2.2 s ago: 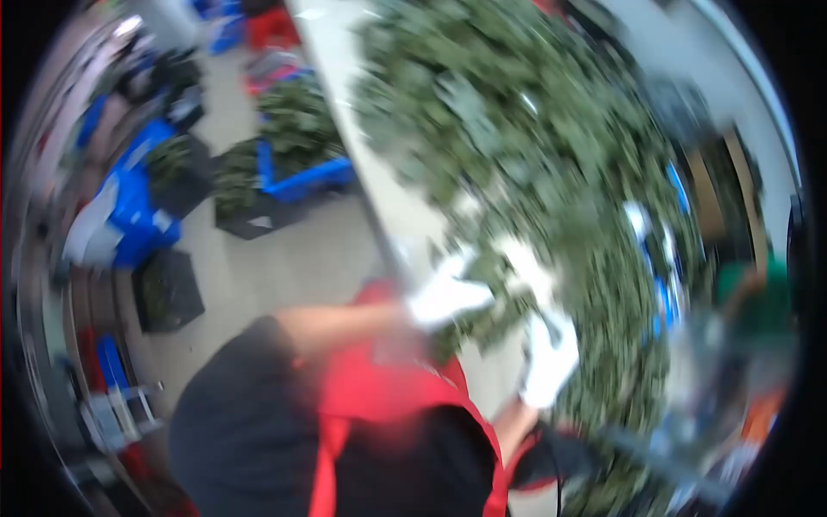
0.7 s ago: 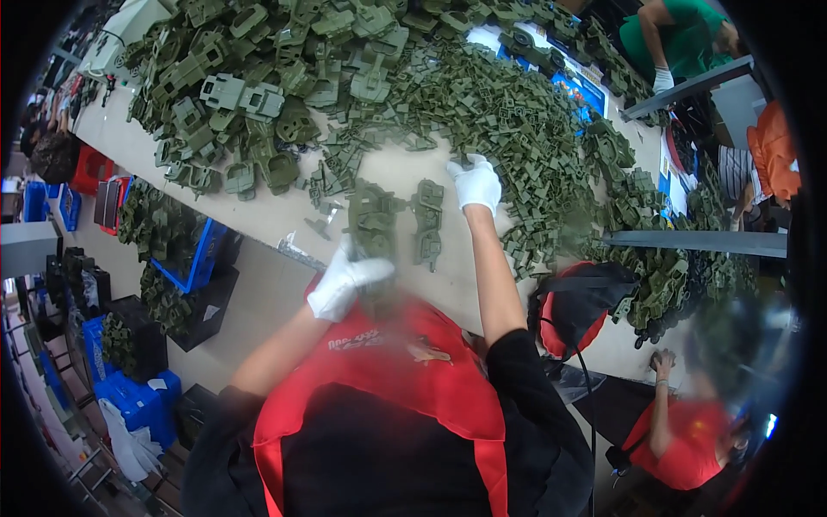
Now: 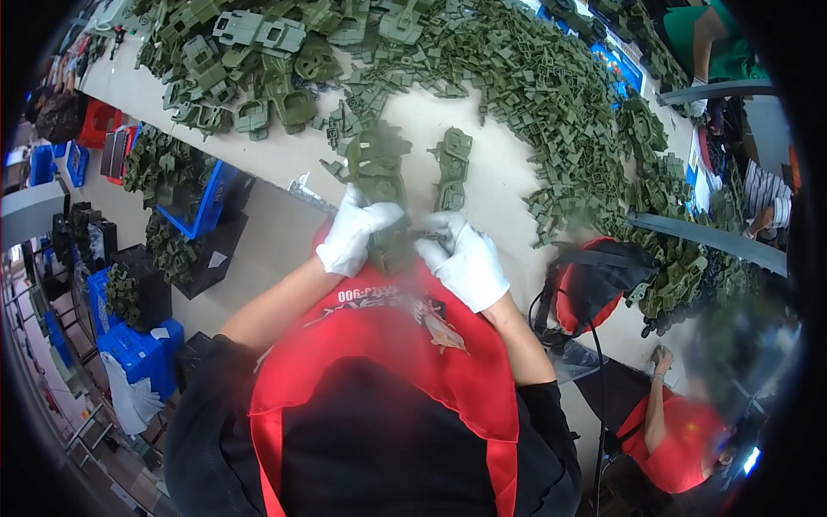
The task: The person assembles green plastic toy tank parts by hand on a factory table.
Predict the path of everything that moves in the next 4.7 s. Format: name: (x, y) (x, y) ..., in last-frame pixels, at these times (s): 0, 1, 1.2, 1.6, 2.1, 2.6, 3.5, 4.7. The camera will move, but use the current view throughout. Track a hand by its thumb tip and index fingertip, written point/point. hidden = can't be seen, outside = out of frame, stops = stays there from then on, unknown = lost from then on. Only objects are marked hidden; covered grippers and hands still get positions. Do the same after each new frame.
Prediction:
green toy vehicle body shell: (379, 191) (366, 205) (368, 202) (368, 195) (369, 182) (368, 183) (351, 160) (368, 176)
green toy chassis plate: (451, 169) (451, 169) (451, 169) (449, 171) (409, 183) (401, 190) (421, 173) (391, 189)
small green plastic fitting: (426, 234) (405, 245) hidden hidden hidden hidden hidden hidden
left hand: (395, 210)/(393, 186) (388, 242)/(393, 220) (392, 248)/(394, 213) (384, 200)/(385, 180) (349, 184)/(378, 137) (341, 194)/(385, 149) (296, 151)/(359, 135) (371, 192)/(385, 174)
right hand: (419, 246)/(428, 228) (403, 264)/(414, 252) (404, 268)/(409, 264) (459, 167)/(474, 159) (426, 185)/(426, 157) (415, 190)/(413, 167) (440, 161)/(442, 131) (420, 191)/(432, 149)

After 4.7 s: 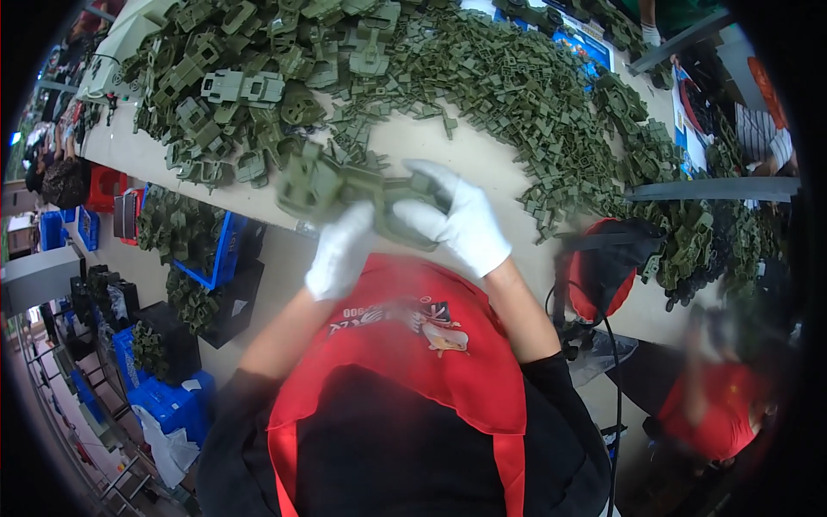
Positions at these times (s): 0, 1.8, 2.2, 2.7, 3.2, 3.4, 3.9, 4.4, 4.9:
green toy vehicle body shell: (359, 200) (385, 255) (394, 257) (407, 237) (495, 139) (462, 149) (616, 100) (548, 120) (498, 131)
assembled green toy vehicle: hidden hidden hidden (625, 97) (625, 97) (625, 97) (687, 122) hidden hidden
left hand: (365, 215)/(377, 198) (393, 271)/(384, 230) (398, 267)/(391, 230) (413, 250)/(412, 201) (497, 191)/(473, 150) (468, 189)/(451, 166) (612, 123)/(587, 102) (570, 134)/(562, 105) (515, 150)/(503, 99)
right hand: (403, 204)/(410, 166) (388, 255)/(383, 226) (404, 256)/(400, 234) (406, 269)/(419, 231) (494, 138)/(506, 118) (601, 125)/(639, 112) (692, 133)/(706, 143) (606, 142)/(603, 90) (494, 134)/(517, 78)

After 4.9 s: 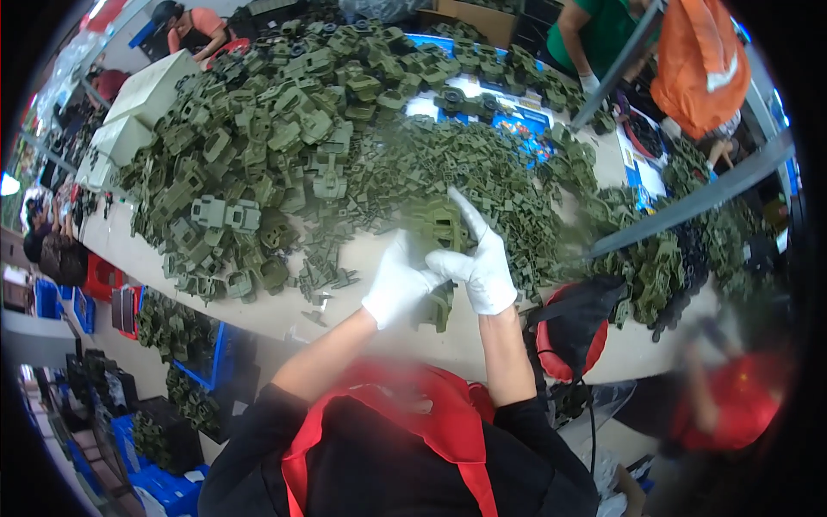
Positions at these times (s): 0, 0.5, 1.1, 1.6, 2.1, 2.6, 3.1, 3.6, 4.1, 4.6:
pale green toy vehicle body shell: (225, 215) (225, 215) (229, 216) (253, 242) (343, 270) (395, 309) (374, 277) (353, 304) (344, 327) (360, 319)
green toy chassis plate: hidden hidden hidden hidden hidden hidden hidden (425, 278) (387, 295) (387, 295)
small green plastic fitting: hidden hidden hidden hidden hidden hidden hidden hidden (434, 244) (404, 290)
left hand: (453, 266)/(439, 221) (352, 283)/(328, 272) (243, 212)/(221, 225) (271, 253)/(247, 239) (371, 312)/(358, 271) (225, 270)/(198, 275) (361, 298)/(322, 260) (364, 335)/(351, 297) (338, 309)/(353, 291) (366, 317)/(355, 288)
right hand: (431, 259)/(450, 198) (587, 167)/(605, 138) (539, 215)/(540, 203) (389, 277)/(385, 265) (372, 314)/(378, 273) (414, 326)/(407, 303) (403, 306)/(402, 285) (433, 314)/(437, 296) (434, 247)/(441, 240) (394, 306)/(396, 287)

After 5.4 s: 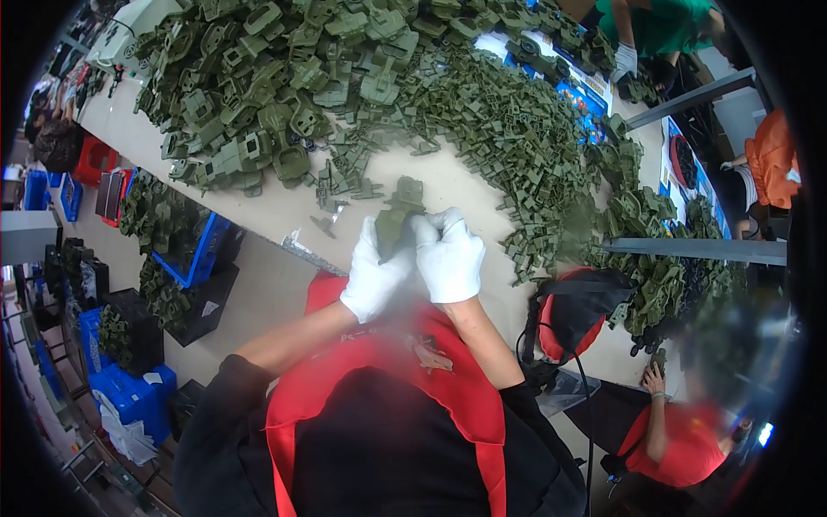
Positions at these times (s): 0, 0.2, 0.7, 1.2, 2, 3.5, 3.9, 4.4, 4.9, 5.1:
pale green toy vehicle body shell: (393, 239) (396, 241) (395, 243) (386, 238) (388, 240) (375, 242) (369, 239) (351, 234) (377, 223) (376, 225)
green toy chassis plate: (407, 204) (407, 204) (407, 204) (407, 204) (407, 204) (407, 204) (407, 204) (407, 214) (406, 220) (404, 225)
small green plastic fitting: hidden hidden hidden (496, 225) (427, 303) (403, 285) hidden hidden hidden hidden
left hand: (410, 246)/(399, 218) (413, 253)/(407, 220) (409, 248)/(415, 224) (392, 237)/(399, 222) (403, 249)/(400, 221) (389, 276)/(394, 247) (377, 249)/(388, 229) (349, 229)/(358, 214) (360, 224)/(395, 206) (355, 236)/(395, 224)
right hand: (418, 222)/(431, 229) (422, 223)/(434, 228) (472, 232)/(482, 222) (493, 229)/(501, 227) (421, 307)/(427, 293) (405, 288)/(415, 290) (403, 278)/(417, 255) (407, 204)/(419, 190) (422, 227)/(422, 203) (422, 233)/(422, 208)

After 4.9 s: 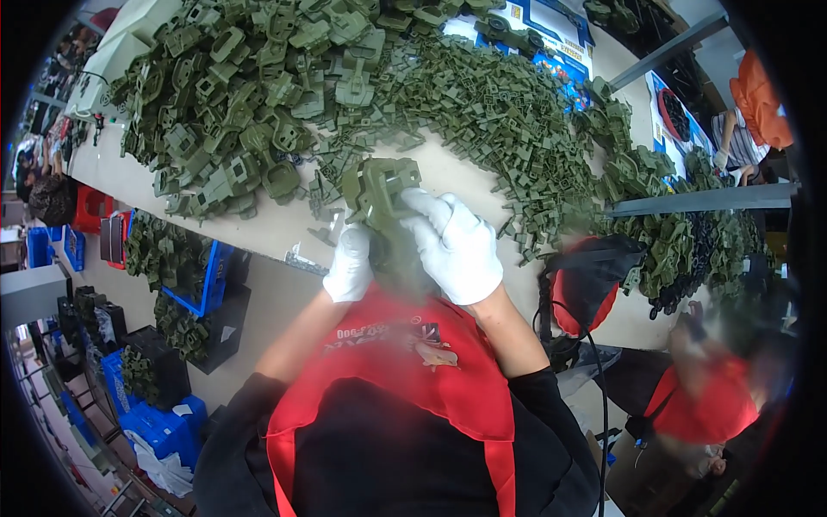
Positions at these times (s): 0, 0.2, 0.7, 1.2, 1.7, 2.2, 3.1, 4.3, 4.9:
pale green toy vehicle body shell: (368, 226) (368, 228) (386, 210) (375, 209) (430, 281) (426, 289) (417, 276) (384, 213) (362, 263)
left hand: (351, 231)/(386, 206) (348, 244)/(388, 224) (389, 210)/(403, 189) (371, 214)/(393, 182) (422, 324)/(418, 259) (419, 324)/(412, 253) (416, 311)/(417, 247) (393, 236)/(383, 188) (361, 280)/(354, 239)
right hand: (412, 224)/(408, 199) (413, 230)/(408, 205) (428, 186)/(423, 156) (428, 242)/(429, 202) (433, 318)/(433, 262) (434, 316)/(430, 249) (417, 301)/(419, 254) (391, 234)/(399, 193) (363, 267)/(367, 242)

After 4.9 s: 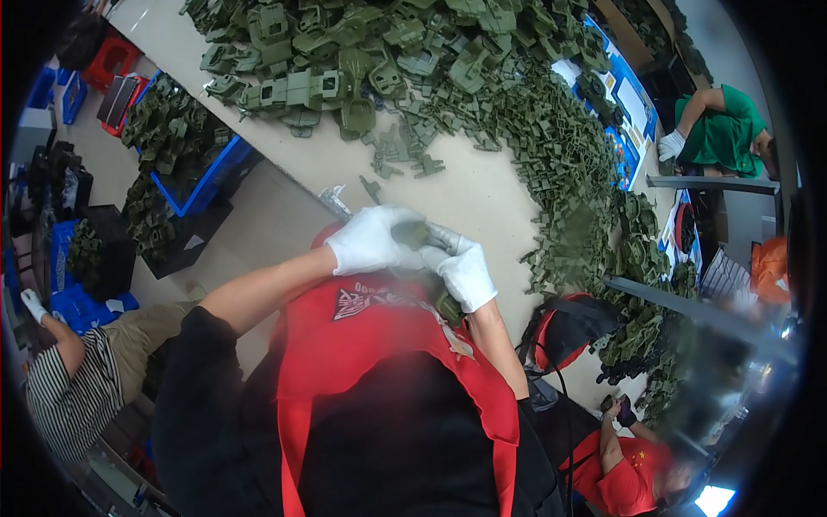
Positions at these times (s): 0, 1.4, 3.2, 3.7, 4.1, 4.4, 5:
pale green toy vehicle body shell: (419, 246) (451, 178) hidden hidden hidden hidden hidden
olive toy vehicle body shell: (292, 90) (292, 90) (319, 97) (400, 127) (427, 169) (418, 190) (434, 205)
green toy chassis plate: hidden hidden hidden (445, 162) (455, 198) (434, 200) hidden
left hand: (420, 263)/(417, 220) (448, 215)/(470, 186) (302, 115)/(289, 83) (397, 129)/(412, 107) (435, 205)/(419, 142) (402, 193)/(426, 162) (451, 212)/(444, 165)
right hand: (420, 250)/(424, 226) (516, 165)/(504, 144) (598, 215)/(596, 216) (428, 173)/(444, 132) (457, 210)/(468, 182) (445, 222)/(458, 215) (485, 210)/(494, 186)

